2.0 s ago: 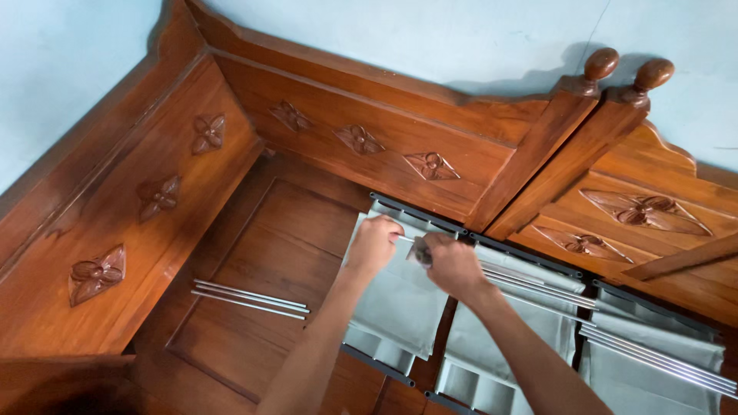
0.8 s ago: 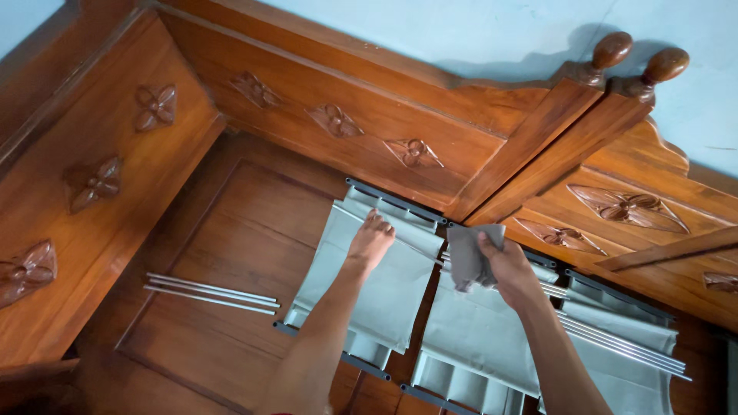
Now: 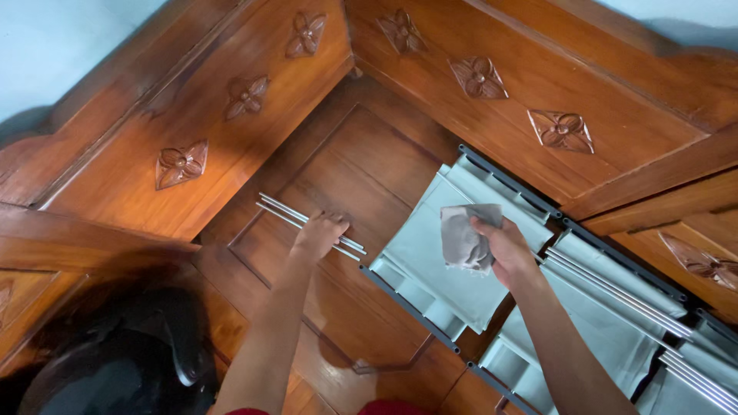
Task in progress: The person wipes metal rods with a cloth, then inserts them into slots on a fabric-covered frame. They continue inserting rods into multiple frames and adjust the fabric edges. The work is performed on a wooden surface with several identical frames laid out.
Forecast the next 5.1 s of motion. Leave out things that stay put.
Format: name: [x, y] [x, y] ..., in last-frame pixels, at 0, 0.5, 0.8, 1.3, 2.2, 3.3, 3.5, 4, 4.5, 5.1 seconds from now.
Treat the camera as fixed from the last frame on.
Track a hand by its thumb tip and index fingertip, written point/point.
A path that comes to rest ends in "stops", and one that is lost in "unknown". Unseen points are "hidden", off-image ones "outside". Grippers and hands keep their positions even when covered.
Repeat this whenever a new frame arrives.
gray cloth: [468, 236] [475, 239] [541, 186] [573, 261] [603, 247] [584, 270] [554, 269] [561, 257] [609, 245] [581, 257]
thin silver metal rod: [311, 221] [318, 211] [410, 177] [555, 183] [606, 242] [546, 201] [551, 219] [549, 208] [559, 189] [551, 202]
left hand: [337, 239]/[343, 229] [341, 222]/[344, 219] [420, 156]/[424, 147] [568, 161]/[580, 154] [623, 207]/[599, 198] [564, 167]/[555, 160] [570, 204]/[586, 189] [573, 169]/[572, 159] [569, 157]/[547, 149] [561, 191]/[565, 180]
right hand: [474, 219]/[469, 215] [495, 218]/[484, 216] [557, 179]/[539, 170] [604, 256]/[580, 229] [610, 278]/[627, 257] [596, 282]/[598, 265] [581, 278]/[567, 262] [578, 270]/[574, 250] [618, 268]/[621, 240] [592, 269]/[588, 259]

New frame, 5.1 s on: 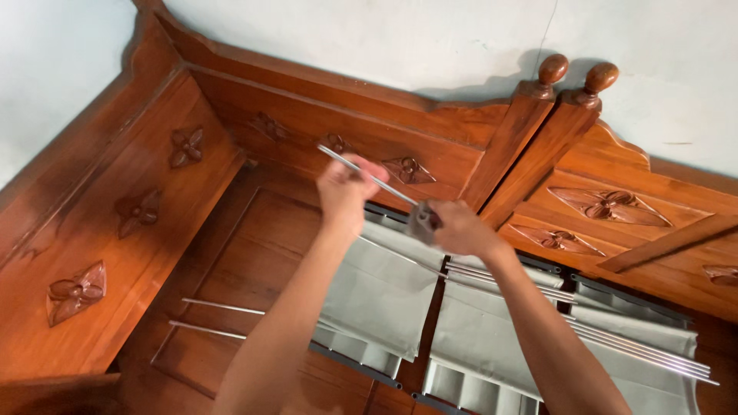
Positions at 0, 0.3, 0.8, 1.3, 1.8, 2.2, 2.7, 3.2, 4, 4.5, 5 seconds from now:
gray cloth: [422, 222] [424, 220] [420, 229] [425, 220] [407, 212] [481, 174] [420, 222] [421, 235] [408, 222] [407, 207] [412, 206]
thin silver metal rod: [390, 189] [394, 189] [375, 185] [428, 220] [428, 185] [412, 201] [409, 213] [412, 224] [418, 218] [422, 238] [430, 184]
left hand: [377, 180]/[374, 171] [371, 170]/[366, 165] [351, 154]/[345, 156] [408, 198]/[402, 178] [389, 248]/[395, 248] [328, 224]/[336, 222] [338, 204]/[338, 209] [328, 208]/[337, 207] [355, 192]/[346, 173] [375, 199]/[372, 186] [398, 242]/[395, 251]
right hand: [431, 228]/[429, 222] [427, 227]/[431, 214] [431, 235]/[426, 221] [431, 219]/[418, 202] [418, 220]/[408, 195] [482, 184]/[482, 161] [435, 234]/[423, 208] [437, 245]/[429, 226] [423, 231]/[417, 219] [421, 213]/[405, 200] [421, 205]/[418, 181]

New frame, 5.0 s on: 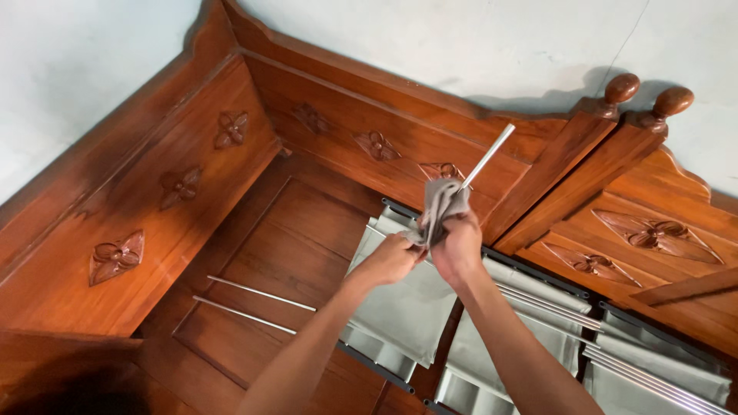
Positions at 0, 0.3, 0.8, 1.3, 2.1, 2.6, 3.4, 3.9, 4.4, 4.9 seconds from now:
gray cloth: [441, 210] [460, 212] [425, 211] [413, 237] [419, 239] [434, 245] [453, 261] [447, 250] [448, 246] [423, 248]
thin silver metal rod: [460, 190] [474, 199] [459, 215] [459, 244] [489, 242] [439, 234] [454, 236] [421, 222] [405, 237] [427, 279]
left hand: [421, 245]/[416, 254] [420, 245]/[418, 245] [395, 227]/[392, 224] [403, 229]/[400, 218] [416, 229]/[416, 227] [367, 214]/[370, 216] [378, 210]/[379, 207] [346, 200]/[343, 198] [357, 223]/[357, 222] [343, 235]/[329, 228]
right hand: [450, 210]/[449, 185] [474, 208]/[478, 189] [444, 225]/[429, 214] [427, 251]/[423, 236] [434, 242]/[425, 223] [452, 251]/[440, 239] [469, 268]/[460, 264] [465, 260]/[458, 247] [436, 270]/[436, 247] [415, 255]/[421, 251]

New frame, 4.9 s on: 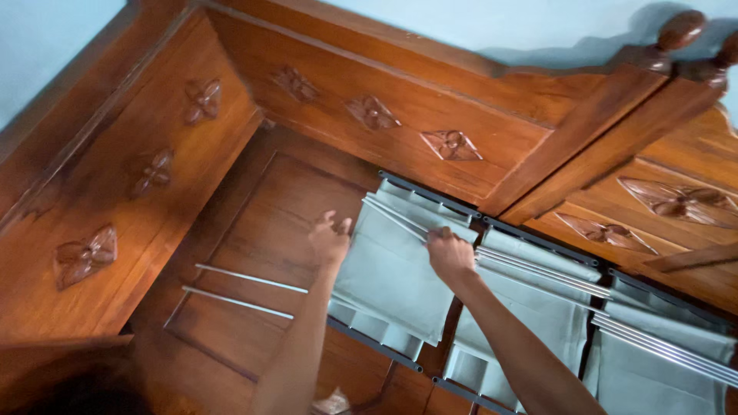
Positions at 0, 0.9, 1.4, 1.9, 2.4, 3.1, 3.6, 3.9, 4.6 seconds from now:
gray cloth: [436, 236] [443, 243] [471, 220] [521, 185] [452, 247] [458, 247] [455, 257] [452, 253] [489, 256]
thin silver metal rod: [251, 278] [253, 248] [402, 219] [480, 251] [436, 260] [431, 241] [439, 246] [462, 255] [429, 249]
left hand: [349, 220]/[332, 212] [261, 244]/[242, 240] [397, 221]/[410, 203] [436, 258]/[433, 245] [428, 253]/[433, 241] [420, 237]/[415, 244] [414, 244]/[422, 244] [437, 247]/[435, 246] [404, 246]/[408, 244]
right hand: [426, 244]/[433, 239] [452, 229]/[450, 221] [485, 212]/[473, 219] [508, 228]/[502, 200] [460, 248]/[452, 240] [478, 258]/[465, 239] [467, 273]/[459, 250] [472, 258]/[461, 248] [499, 257]/[483, 251]

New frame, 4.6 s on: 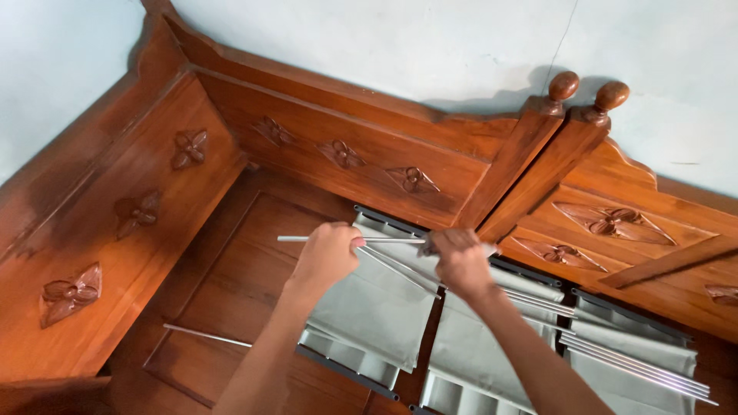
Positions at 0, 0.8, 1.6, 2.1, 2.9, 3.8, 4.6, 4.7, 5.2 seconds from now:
gray cloth: [431, 246] [389, 269] [458, 225] [438, 212] [413, 228] [430, 231] [419, 230] [434, 232] [443, 235]
thin silver metal rod: [375, 240] [382, 251] [387, 225] [419, 228] [418, 234] [406, 213] [430, 227] [406, 211] [401, 214]
left hand: [357, 242]/[361, 240] [361, 250]/[367, 248] [349, 234]/[353, 242] [386, 250]/[393, 260] [404, 261]/[413, 264] [340, 184]/[339, 195] [371, 189]/[361, 203] [341, 176]/[334, 189] [337, 180]/[329, 191]
right hand: [440, 246]/[425, 242] [398, 265]/[395, 260] [474, 214]/[463, 209] [448, 210]/[448, 201] [429, 210]/[419, 211] [442, 243]/[435, 223] [436, 242]/[429, 227] [450, 242]/[442, 225] [458, 246]/[451, 227]

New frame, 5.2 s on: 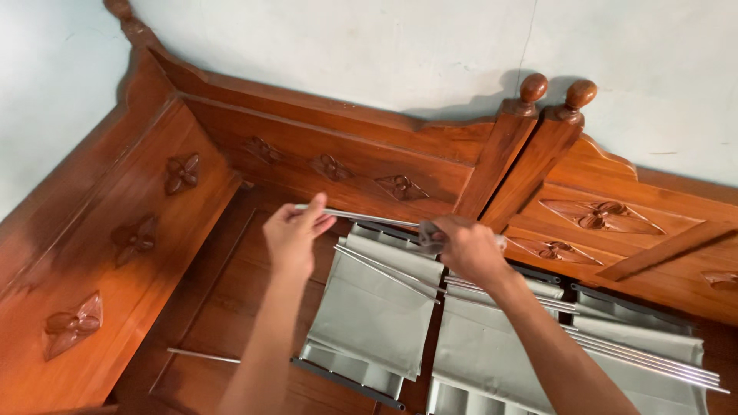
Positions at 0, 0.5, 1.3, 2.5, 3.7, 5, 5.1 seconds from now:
gray cloth: [431, 236] [464, 224] [463, 199] [459, 209] [445, 215] [421, 286] [415, 289]
thin silver metal rod: [386, 221] [409, 238] [420, 221] [429, 232] [395, 237] [377, 276] [378, 275]
left hand: [319, 195]/[313, 207] [354, 250]/[344, 261] [357, 257]/[357, 272] [375, 274]/[369, 290] [324, 276]/[331, 273] [377, 276]/[379, 277] [381, 275]/[383, 274]
right hand: [448, 246]/[438, 228] [453, 234]/[431, 227] [486, 193]/[471, 196] [465, 209]/[471, 189] [458, 222]/[443, 206] [416, 291]/[416, 276] [409, 294]/[410, 282]

